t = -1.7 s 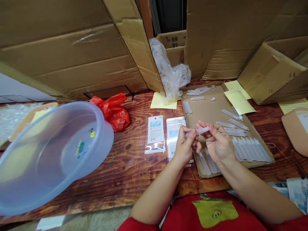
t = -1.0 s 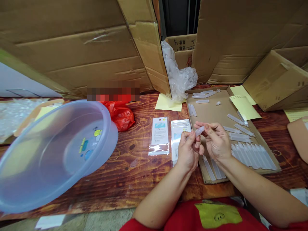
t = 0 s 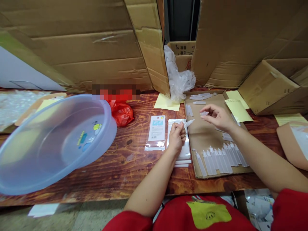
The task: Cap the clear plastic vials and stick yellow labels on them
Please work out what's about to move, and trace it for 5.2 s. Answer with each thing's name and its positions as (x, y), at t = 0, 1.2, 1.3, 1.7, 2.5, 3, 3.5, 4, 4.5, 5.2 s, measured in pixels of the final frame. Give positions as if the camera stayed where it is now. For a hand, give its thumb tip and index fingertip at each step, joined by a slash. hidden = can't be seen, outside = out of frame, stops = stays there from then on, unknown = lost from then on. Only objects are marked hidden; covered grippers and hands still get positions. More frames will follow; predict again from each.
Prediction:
clear plastic vial: (188, 124) (195, 133) (198, 134) (200, 137) (198, 129) (196, 128) stops
small clear vial cap: (204, 114) (201, 131) (206, 132) hidden hidden hidden hidden hidden hidden hidden
clear plastic vial: (199, 103) (199, 103) (199, 103) (199, 103) (199, 103) (199, 103) (199, 103) (199, 103) (199, 103) (203, 134)
left hand: (185, 121)/(177, 130) (196, 128)/(185, 134) (198, 129)/(187, 135) (200, 130)/(188, 137) (197, 134)/(197, 132) (198, 135)/(195, 123) (194, 150)/(196, 151) (195, 150)/(195, 152) (195, 147)/(199, 143) (195, 130)/(195, 126)
right hand: (201, 116)/(200, 112) (201, 132)/(203, 135) (201, 135)/(202, 134) (202, 133)/(204, 138) (231, 108)/(236, 104) (224, 103)/(225, 102) (223, 103)/(225, 100) (213, 103)/(210, 100) (199, 106)/(200, 106) (206, 140)/(206, 135)

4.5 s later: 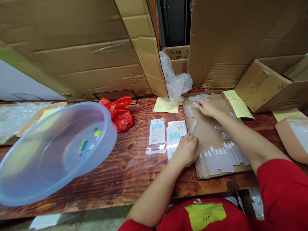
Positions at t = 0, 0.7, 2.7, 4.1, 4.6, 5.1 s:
clear plastic vial: (197, 105) (202, 134) (208, 143) (209, 122) (217, 146) (217, 146)
left hand: (195, 148)/(199, 144) (194, 131)/(193, 127) (210, 144)/(203, 144) unknown
right hand: (197, 107)/(198, 107) (205, 140)/(205, 135) (209, 143)/(211, 145) (219, 117)/(216, 124) (275, 153)/(265, 148) (301, 167)/(294, 170)

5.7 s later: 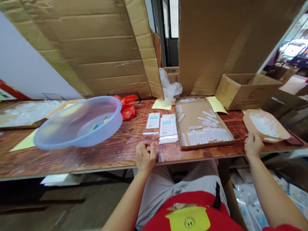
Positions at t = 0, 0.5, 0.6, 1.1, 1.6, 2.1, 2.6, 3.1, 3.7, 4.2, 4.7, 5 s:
yellow label sheet: (218, 107) (218, 107) (218, 107) (216, 102) (216, 132) (214, 151) (195, 150) (203, 149) (216, 155) (220, 148) (205, 139) (213, 140)
left hand: (152, 142)/(149, 144) (151, 144)/(148, 143) (157, 154)/(157, 154) (157, 189)/(158, 193) (196, 135)/(202, 146) (199, 139)/(196, 138) (192, 137)/(189, 135) (200, 138)/(195, 138) (217, 145)/(211, 144) (218, 144)/(218, 141) (202, 127)/(201, 130) (198, 120)/(199, 123)
right hand: (250, 129)/(245, 135) (234, 117)/(236, 123) (230, 115)/(232, 118) (225, 105)/(225, 105) (227, 144)/(223, 134) (235, 176)/(225, 169) (210, 181)/(210, 185) (223, 157)/(221, 155) (218, 146)/(212, 142) (222, 144)/(217, 142) (209, 126)/(208, 126) (220, 126)/(221, 130)

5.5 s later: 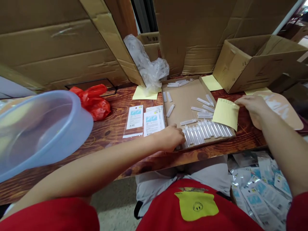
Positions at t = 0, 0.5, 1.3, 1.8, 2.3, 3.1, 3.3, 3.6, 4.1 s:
yellow label sheet: (226, 114) (222, 113) (222, 113) (221, 113) (218, 104) (172, 100) (172, 103) (171, 106) (171, 106)
clear plastic vial: (182, 137) (183, 140) (175, 142) (178, 139) (174, 141) stops
left hand: (173, 144)/(176, 147) (186, 145)/(188, 139) (176, 145)/(178, 137) (175, 141)/(182, 136) (183, 124)/(187, 119) (175, 108)/(170, 111) (173, 109)/(173, 112) stops
right hand: (235, 96)/(236, 102) (193, 143)/(188, 138) (184, 146)/(175, 140) (213, 124)/(215, 106) (227, 119)/(220, 108) (177, 108)/(174, 110) (174, 109)/(171, 111) stops

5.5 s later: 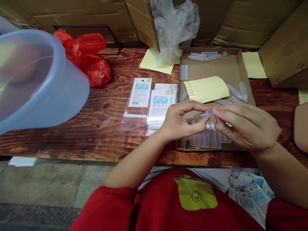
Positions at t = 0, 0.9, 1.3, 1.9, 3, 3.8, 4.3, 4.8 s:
yellow label sheet: (206, 89) (206, 89) (204, 91) (201, 93) (204, 99) (201, 96) (209, 101) (210, 99)
clear plastic vial: (204, 116) (197, 112) (193, 116) (187, 116) stops
clear plastic vial: (193, 139) (193, 139) (193, 139) (193, 139) (193, 139) (193, 139) (193, 139) (200, 139)
left hand: (208, 120)/(210, 114) (195, 119)/(205, 115) (192, 107)/(190, 110) (198, 97)/(192, 99) (202, 100)/(196, 102) (209, 100)/(200, 102) (199, 96)/(199, 98) (196, 136)/(195, 139)
right hand: (214, 123)/(207, 118) (220, 108)/(217, 95) (207, 102)/(204, 103) (205, 98)/(199, 95) (205, 99)/(199, 100) (204, 103)/(202, 105) (216, 88)/(215, 87) (245, 111)/(246, 110)

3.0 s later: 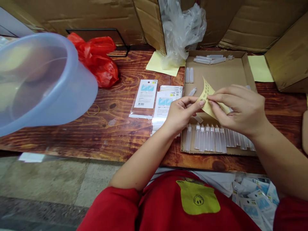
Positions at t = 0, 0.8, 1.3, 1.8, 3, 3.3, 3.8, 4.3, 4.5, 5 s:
yellow label sheet: (212, 101) (208, 98) (216, 104) (216, 102) (216, 102) (216, 102) (214, 99) (214, 97) (215, 106) (213, 111)
clear plastic vial: (197, 137) (197, 137) (197, 137) (205, 141) (212, 146) (211, 141) (202, 145) stops
left hand: (209, 102)/(203, 104) (217, 103)/(207, 105) (205, 99)/(205, 100) (201, 138)/(200, 141) (208, 147)/(219, 144) (207, 148)/(217, 142) (192, 135)/(209, 131) (197, 93)/(189, 94) (199, 99)/(195, 99) (207, 112)/(201, 113)
right hand: (213, 102)/(206, 103) (211, 106)/(209, 107) (223, 91)/(223, 90) (253, 115)/(255, 114) (227, 159)/(213, 153) (217, 168)/(208, 162) (212, 117)/(211, 104) (214, 109)/(211, 111) (218, 123)/(213, 122) (222, 130)/(220, 125)

